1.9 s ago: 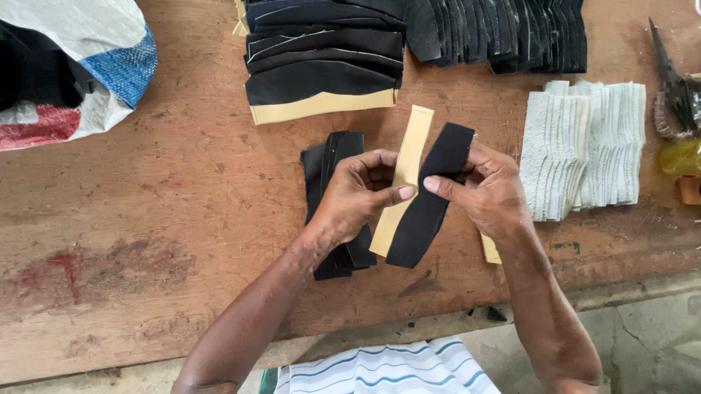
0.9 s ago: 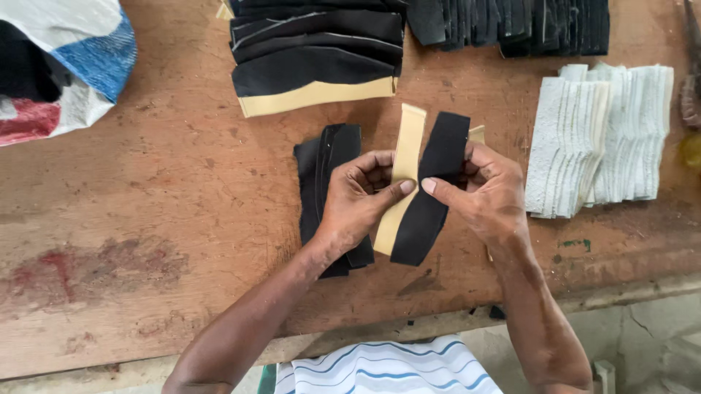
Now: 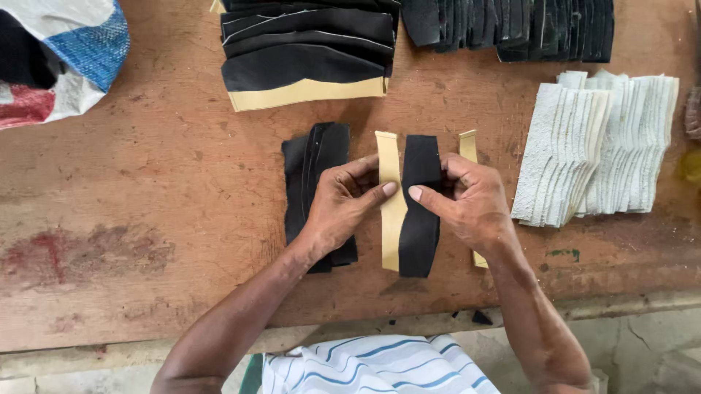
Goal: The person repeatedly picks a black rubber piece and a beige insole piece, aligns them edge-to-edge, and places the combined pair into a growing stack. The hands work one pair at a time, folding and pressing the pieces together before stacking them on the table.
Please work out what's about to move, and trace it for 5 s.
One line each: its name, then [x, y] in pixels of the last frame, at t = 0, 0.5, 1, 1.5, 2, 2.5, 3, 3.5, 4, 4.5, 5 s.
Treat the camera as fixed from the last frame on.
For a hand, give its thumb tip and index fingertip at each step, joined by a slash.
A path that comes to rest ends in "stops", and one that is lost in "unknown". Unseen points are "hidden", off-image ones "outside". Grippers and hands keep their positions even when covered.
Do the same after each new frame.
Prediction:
left hand: [395, 186]/[398, 154] [392, 179]/[397, 151] [407, 175]/[413, 148] [409, 179]/[412, 148] [409, 181]/[416, 158] [411, 186]/[413, 153] [412, 184]/[414, 145] [409, 174]/[409, 138] [408, 178]/[409, 146] [405, 180]/[407, 155] [408, 175]/[410, 164]
right hand: [415, 191]/[416, 171] [416, 184]/[413, 168] [431, 180]/[424, 167] [430, 182]/[424, 168] [428, 183]/[429, 172] [429, 187]/[430, 173] [432, 183]/[434, 170] [421, 181]/[422, 167] [421, 175]/[424, 165] [419, 176]/[422, 160] [421, 176]/[423, 159]

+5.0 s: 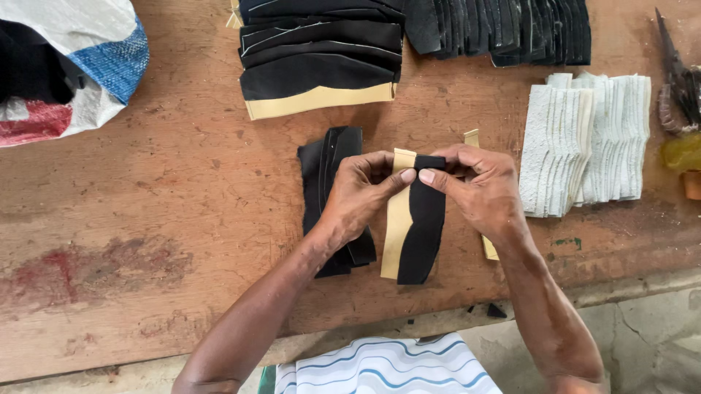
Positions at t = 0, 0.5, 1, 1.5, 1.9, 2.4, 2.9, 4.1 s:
left hand: [414, 176]/[414, 167] [411, 173]/[413, 163] [406, 167]/[412, 163] [408, 171]/[414, 163] [410, 190]/[414, 167] [409, 186]/[409, 167] [409, 181]/[407, 164] [409, 180]/[410, 150]

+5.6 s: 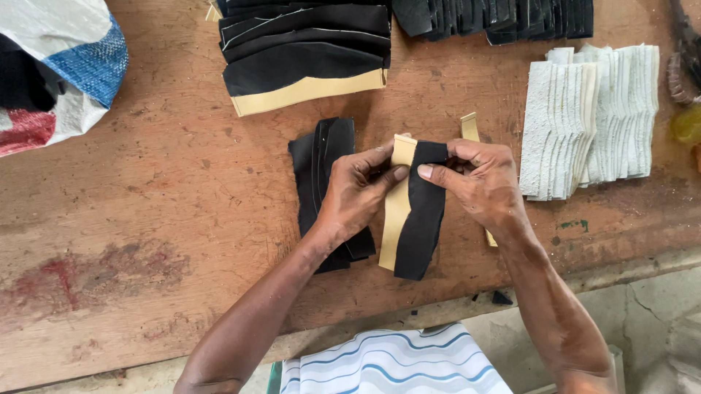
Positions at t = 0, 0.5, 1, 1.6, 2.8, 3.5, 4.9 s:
beige insole strip: [396, 202] [397, 203] [399, 213] [396, 208] [414, 206] [395, 210] [311, 95]
black rubber piece: [424, 209] [423, 208] [428, 217] [425, 213] [444, 203] [421, 193] [308, 67]
left hand: [403, 171]/[406, 142] [407, 172]/[404, 129] [408, 169]/[404, 129] [403, 164]/[396, 131] [406, 171]/[408, 149] [385, 146]/[383, 167] [327, 157]/[338, 125]
right hand: [424, 173]/[429, 162] [424, 169]/[429, 163] [420, 172]/[417, 159] [419, 162]/[420, 152] [426, 159]/[422, 147] [407, 206]/[405, 167] [374, 160]/[358, 138]

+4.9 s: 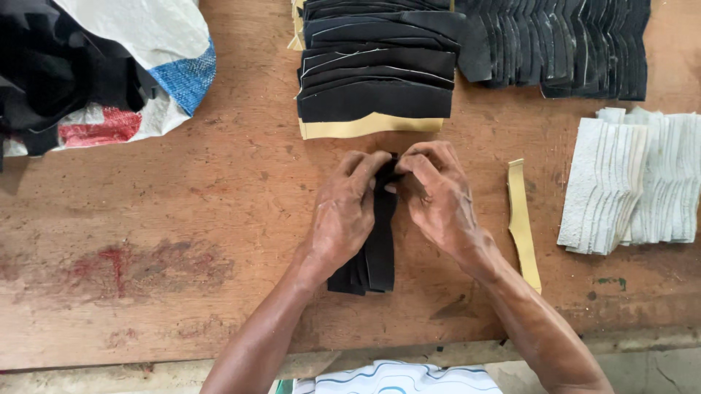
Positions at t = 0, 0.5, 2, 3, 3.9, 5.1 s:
black rubber piece: [382, 221] [422, 235] [434, 207] [438, 209] [441, 213] [433, 219]
beige insole strip: [519, 225] [519, 225] [504, 230] [473, 216] [472, 219] [461, 230]
left hand: [370, 182]/[386, 154] [378, 204]/[393, 167] [437, 209]/[440, 190] [443, 215]/[438, 192] [448, 221]/[443, 196] [446, 221]/[442, 201]
right hand: [413, 190]/[401, 167] [437, 241]/[432, 234] [495, 242]/[522, 211] [473, 215]/[471, 204] [472, 221]/[471, 210] [458, 224]/[457, 215]

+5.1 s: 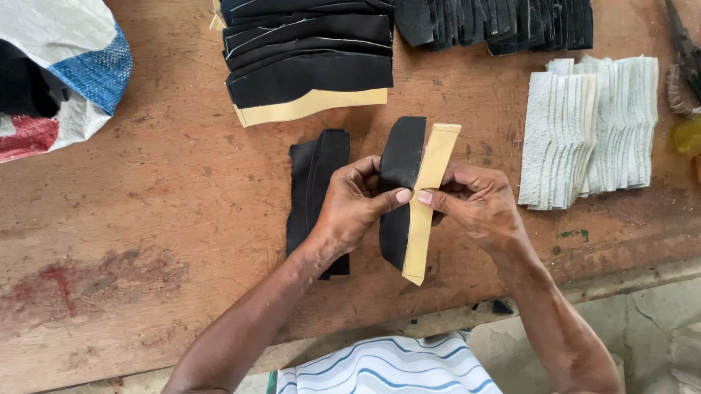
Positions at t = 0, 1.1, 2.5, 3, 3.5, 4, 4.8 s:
black rubber piece: [398, 194] [396, 196] [385, 199] [390, 199] [387, 205] [390, 205] [392, 199]
left hand: [410, 194]/[405, 175] [411, 199]/[411, 170] [403, 186]/[401, 156] [403, 182]/[397, 154] [407, 183]/[404, 158] [399, 173]/[396, 148] [402, 182]/[400, 156]
right hand: [423, 196]/[422, 187] [424, 199]/[423, 189] [413, 183]/[411, 173] [418, 174]/[414, 167] [424, 154]/[421, 158] [420, 168]/[420, 156] [423, 167]/[424, 156]

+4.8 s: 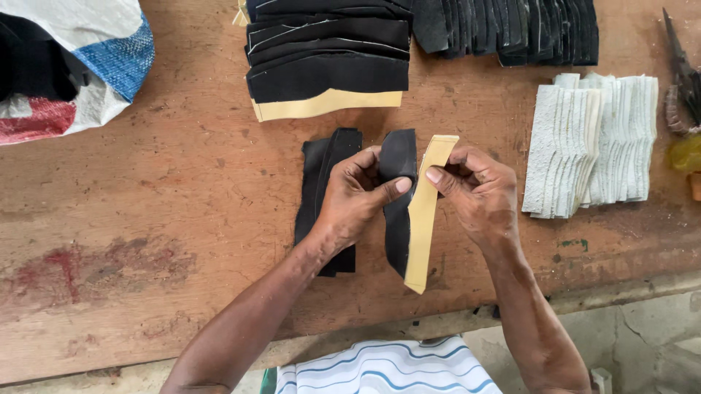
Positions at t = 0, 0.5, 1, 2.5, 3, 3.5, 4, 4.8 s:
black rubber piece: [398, 201] [399, 195] [400, 197] [392, 206] [389, 212] [394, 214] [393, 216] [397, 222]
beige insole strip: [423, 211] [426, 201] [428, 202] [416, 215] [413, 220] [417, 222] [417, 225] [421, 229]
right hand: [429, 171]/[431, 161] [429, 188]/[433, 173] [430, 186]/[433, 175] [428, 178]/[422, 166] [422, 182]/[418, 171] [426, 180]/[422, 174] [425, 183]/[419, 178] [432, 172]/[427, 169]

